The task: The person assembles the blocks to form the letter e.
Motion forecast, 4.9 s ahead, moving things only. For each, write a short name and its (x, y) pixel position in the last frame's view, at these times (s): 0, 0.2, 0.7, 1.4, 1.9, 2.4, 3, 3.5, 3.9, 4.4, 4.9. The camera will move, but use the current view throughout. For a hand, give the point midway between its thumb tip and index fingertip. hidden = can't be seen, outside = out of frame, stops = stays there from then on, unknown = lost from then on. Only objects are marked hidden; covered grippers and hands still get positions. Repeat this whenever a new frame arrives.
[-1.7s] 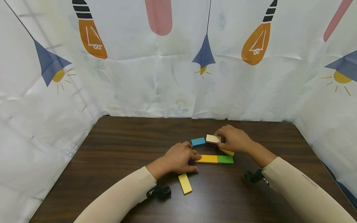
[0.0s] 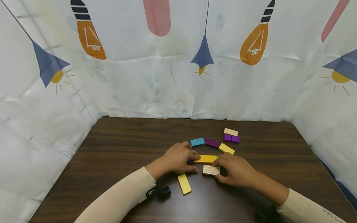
striped natural wood block: (211, 170) (210, 173) (208, 179) (205, 185) (204, 191) (202, 195) (200, 198) stops
right hand: (207, 174) (206, 176) (203, 183) (200, 190) (199, 195) (195, 201) (193, 204) (192, 205) (194, 199) (204, 170) (214, 148)

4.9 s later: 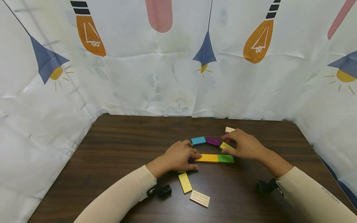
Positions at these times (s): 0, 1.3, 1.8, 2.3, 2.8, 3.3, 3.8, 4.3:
pale natural wood block: (230, 129) hidden hidden (235, 128) (233, 139) (231, 151) (229, 161) (228, 169)

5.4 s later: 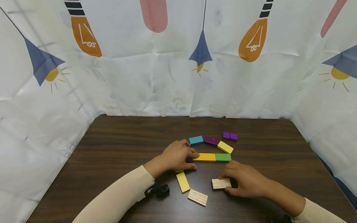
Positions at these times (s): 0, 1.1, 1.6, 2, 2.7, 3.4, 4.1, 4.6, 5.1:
pale natural wood block: (221, 183) (220, 195) (218, 198) stops
right hand: (215, 186) (212, 199) (210, 202) (210, 203) (213, 189) (223, 160) (228, 143) (228, 139) (226, 138)

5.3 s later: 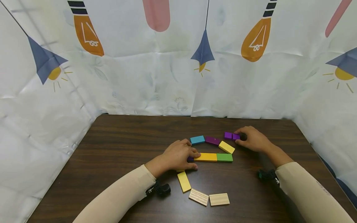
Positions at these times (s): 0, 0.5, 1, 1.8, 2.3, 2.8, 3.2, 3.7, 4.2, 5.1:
small purple square block: (237, 137) (240, 141) (240, 148) (237, 160) (237, 168) (235, 177) (233, 183) (233, 190) (233, 193) (233, 195)
right hand: (228, 139) (233, 144) (233, 151) (229, 163) (229, 171) (226, 180) (225, 187) (224, 193) (225, 197) (223, 186)

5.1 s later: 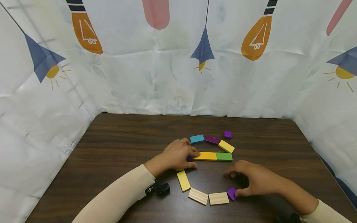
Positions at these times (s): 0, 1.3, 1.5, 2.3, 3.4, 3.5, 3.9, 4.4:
small purple square block: (228, 134) (228, 134) (228, 134) (228, 134) (236, 139) (237, 142) (240, 146) (242, 154)
right hand: (223, 186) (224, 141) (223, 139) (221, 136) (228, 142) (230, 144) (233, 148) (234, 156)

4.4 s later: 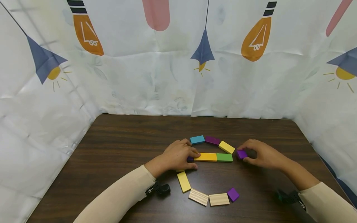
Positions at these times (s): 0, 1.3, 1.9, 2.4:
small purple square block: (242, 154) (240, 175) (240, 182) (239, 187)
right hand: (234, 157) (233, 178) (232, 185) (231, 189)

